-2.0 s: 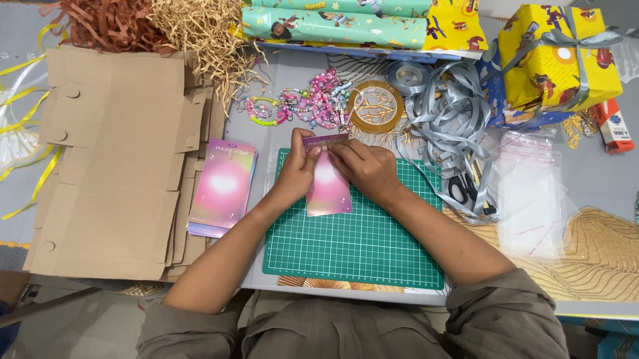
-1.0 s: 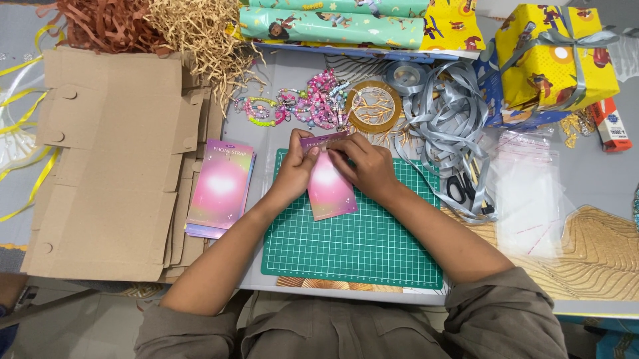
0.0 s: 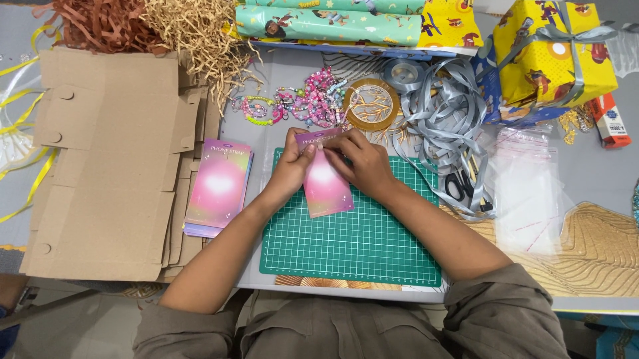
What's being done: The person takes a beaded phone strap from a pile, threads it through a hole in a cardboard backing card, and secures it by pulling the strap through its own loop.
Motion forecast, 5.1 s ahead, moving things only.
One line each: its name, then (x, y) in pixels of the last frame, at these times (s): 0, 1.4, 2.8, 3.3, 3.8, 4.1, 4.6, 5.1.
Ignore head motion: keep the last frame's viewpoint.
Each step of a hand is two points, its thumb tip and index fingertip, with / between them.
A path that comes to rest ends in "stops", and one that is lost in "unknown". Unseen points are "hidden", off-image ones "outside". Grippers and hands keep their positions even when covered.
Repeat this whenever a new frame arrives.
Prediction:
left hand: (313, 147)/(315, 140) (316, 145)/(310, 133) (313, 141)/(306, 141) (305, 140)/(303, 141) (301, 141)/(303, 140) (305, 145)/(301, 139) (308, 144)/(293, 137) (317, 147)/(310, 136)
right hand: (327, 148)/(326, 145) (329, 146)/(331, 132) (336, 133)/(336, 126) (330, 140)/(335, 128) (333, 143)/(337, 132) (337, 146)/(338, 137) (335, 144)/(339, 135) (334, 146)/(338, 127)

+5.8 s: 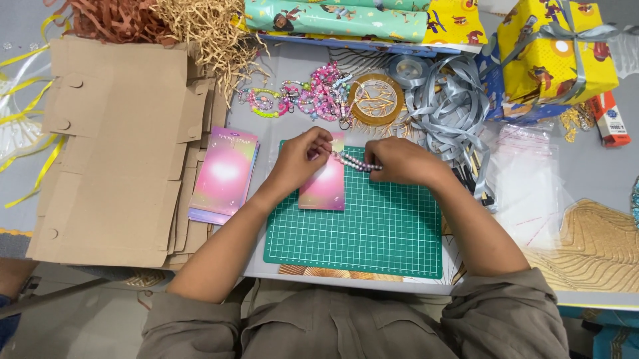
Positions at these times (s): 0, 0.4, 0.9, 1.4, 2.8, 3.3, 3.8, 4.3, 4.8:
pastel beaded phone strap: (355, 163) (355, 152) (347, 130) (337, 147) (342, 153) (333, 149) (331, 155) (335, 158) (335, 159)
left hand: (326, 156)/(331, 141) (322, 158)/(319, 142) (322, 142)/(316, 145) (319, 137)/(329, 139) (323, 141)/(324, 131) (318, 147)/(322, 129) (315, 149)/(318, 138) (320, 149)/(321, 148) (326, 155)/(316, 154)
right hand: (374, 179)/(371, 166) (372, 153)/(370, 146) (361, 121)/(358, 109) (347, 130)/(330, 124) (328, 156)/(330, 146) (326, 154)/(325, 131) (337, 145)/(326, 137) (330, 149)/(326, 142) (330, 148)/(326, 143)

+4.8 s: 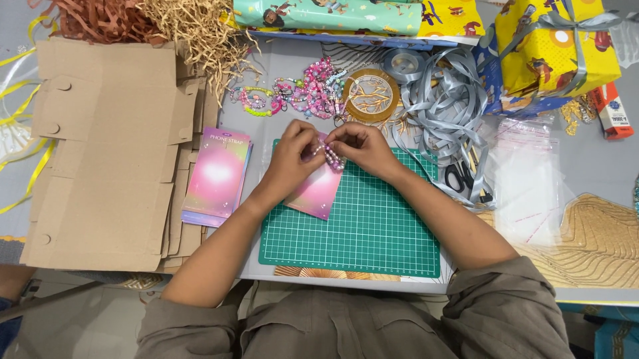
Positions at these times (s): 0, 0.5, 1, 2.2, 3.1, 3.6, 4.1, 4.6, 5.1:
left hand: (324, 152)/(313, 152) (326, 143)/(321, 140) (319, 139)/(320, 147) (317, 141)/(320, 144) (318, 139)/(316, 144) (314, 147)/(319, 144) (317, 142)/(319, 144) (306, 139)/(310, 136) (314, 147)/(317, 143)

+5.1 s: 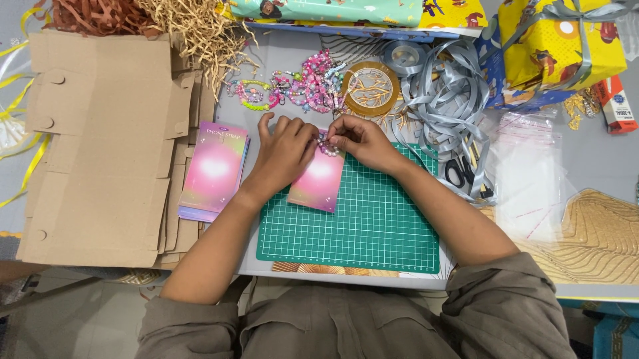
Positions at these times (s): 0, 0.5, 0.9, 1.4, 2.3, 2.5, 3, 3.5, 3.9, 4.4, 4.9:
pink phone strap backing card: (318, 172) (319, 172) (317, 173) (318, 170) (318, 174) (324, 166) (327, 157) (323, 156) (323, 158) (325, 160) (335, 152)
pastel beaded phone strap: (326, 147) (320, 146) (324, 149) (311, 140) (314, 145) (312, 143) (319, 153) (342, 161) (343, 154) (353, 141) (357, 143)
left hand: (314, 142)/(317, 138) (307, 143)/(307, 135) (312, 145)/(315, 140) (297, 130)/(292, 143) (319, 151)/(311, 143) (316, 147)/(309, 140) (330, 149)/(322, 142) (319, 133)/(314, 106) (320, 131)/(324, 126) (308, 130)/(299, 104) (323, 138)/(333, 119)

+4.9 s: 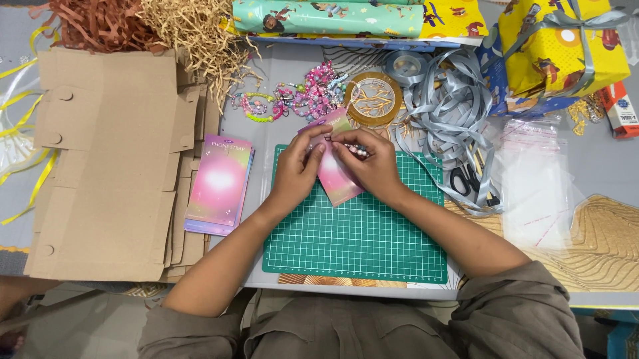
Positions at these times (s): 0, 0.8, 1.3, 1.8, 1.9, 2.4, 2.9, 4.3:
pink phone strap backing card: (334, 160) (315, 134) (293, 130) (308, 140) (312, 143) (333, 117) (361, 130) (363, 133)
pastel beaded phone strap: (355, 151) (339, 155) (318, 160) (322, 173) (323, 181) (336, 157) (354, 166) (364, 159)
left hand: (323, 146)/(331, 128) (307, 138)/(307, 115) (288, 124)/(280, 105) (304, 133)/(301, 115) (306, 133)/(302, 114) (319, 141)/(293, 104) (341, 159)/(343, 149) (350, 168)/(346, 149)
right hand: (329, 145)/(331, 140) (323, 156)/(327, 138) (318, 156)/(317, 148) (310, 171)/(315, 157) (311, 173)/(320, 170) (329, 144)/(339, 141) (363, 112)/(365, 117) (361, 110)/(363, 107)

